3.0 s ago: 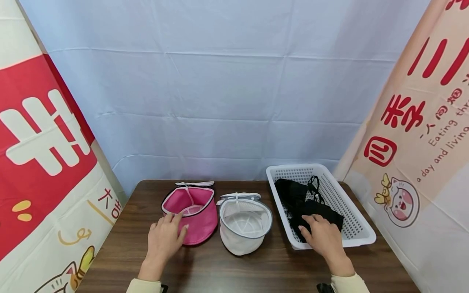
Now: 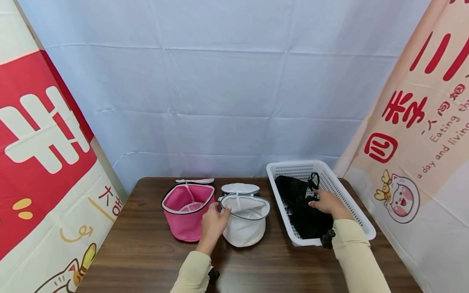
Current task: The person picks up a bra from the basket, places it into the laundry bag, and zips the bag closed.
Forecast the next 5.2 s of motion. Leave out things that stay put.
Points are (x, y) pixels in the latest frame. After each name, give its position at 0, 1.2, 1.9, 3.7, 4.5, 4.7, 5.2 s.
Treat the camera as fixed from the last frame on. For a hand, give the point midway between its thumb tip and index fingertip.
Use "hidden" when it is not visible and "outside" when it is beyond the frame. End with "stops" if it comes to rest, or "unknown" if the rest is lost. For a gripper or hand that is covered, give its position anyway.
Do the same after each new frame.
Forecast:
black bra: (309, 217) (309, 217) (308, 218) (308, 215) (307, 210) (305, 208) (305, 206)
right hand: (319, 197) (322, 197) (318, 200) (319, 197) (324, 194) (326, 194) (330, 195)

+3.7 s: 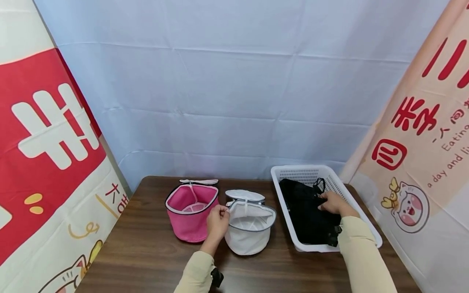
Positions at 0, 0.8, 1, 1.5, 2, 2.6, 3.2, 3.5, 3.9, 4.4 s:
black bra: (314, 221) (313, 217) (312, 215) (312, 212) (311, 208) (309, 200) (304, 196) (299, 194) (294, 191) (283, 190)
right hand: (324, 203) (329, 200) (331, 200) (335, 200) (334, 201) (334, 194) (330, 190) (322, 191) (315, 191) (304, 190)

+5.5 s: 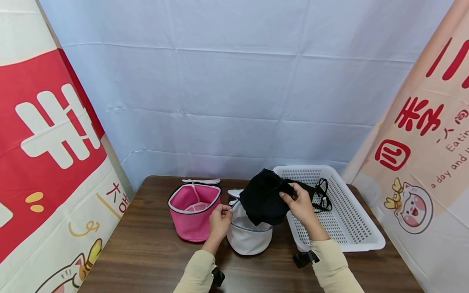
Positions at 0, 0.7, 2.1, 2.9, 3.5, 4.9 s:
black bra: (265, 198) (264, 204) (256, 209) (255, 214) (256, 216) (254, 221)
right hand: (287, 191) (286, 196) (274, 200) (271, 205) (273, 210) (261, 210)

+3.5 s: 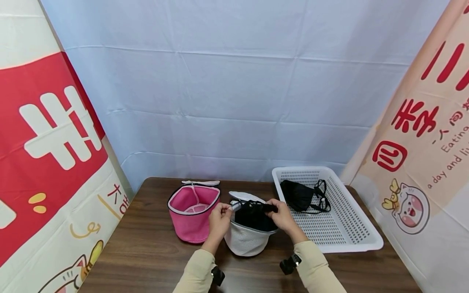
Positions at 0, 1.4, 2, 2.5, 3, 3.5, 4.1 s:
black bra: (255, 216) (253, 221) (252, 224) stops
right hand: (272, 210) (260, 211) (261, 214) (261, 214) (265, 213) (272, 218) (278, 222)

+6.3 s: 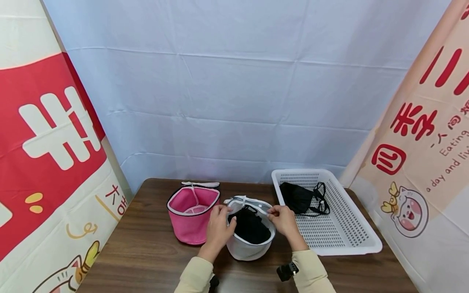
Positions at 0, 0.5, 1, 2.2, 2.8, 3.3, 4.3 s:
left hand: (239, 213) (252, 215) (260, 221) (267, 230) (268, 230) (267, 232) (251, 217)

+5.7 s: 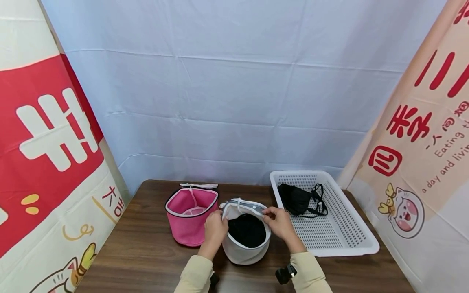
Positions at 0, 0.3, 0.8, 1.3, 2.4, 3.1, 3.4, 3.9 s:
right hand: (269, 215) (269, 216) (273, 214) (276, 206) (269, 201) (270, 200) (273, 195) (273, 191)

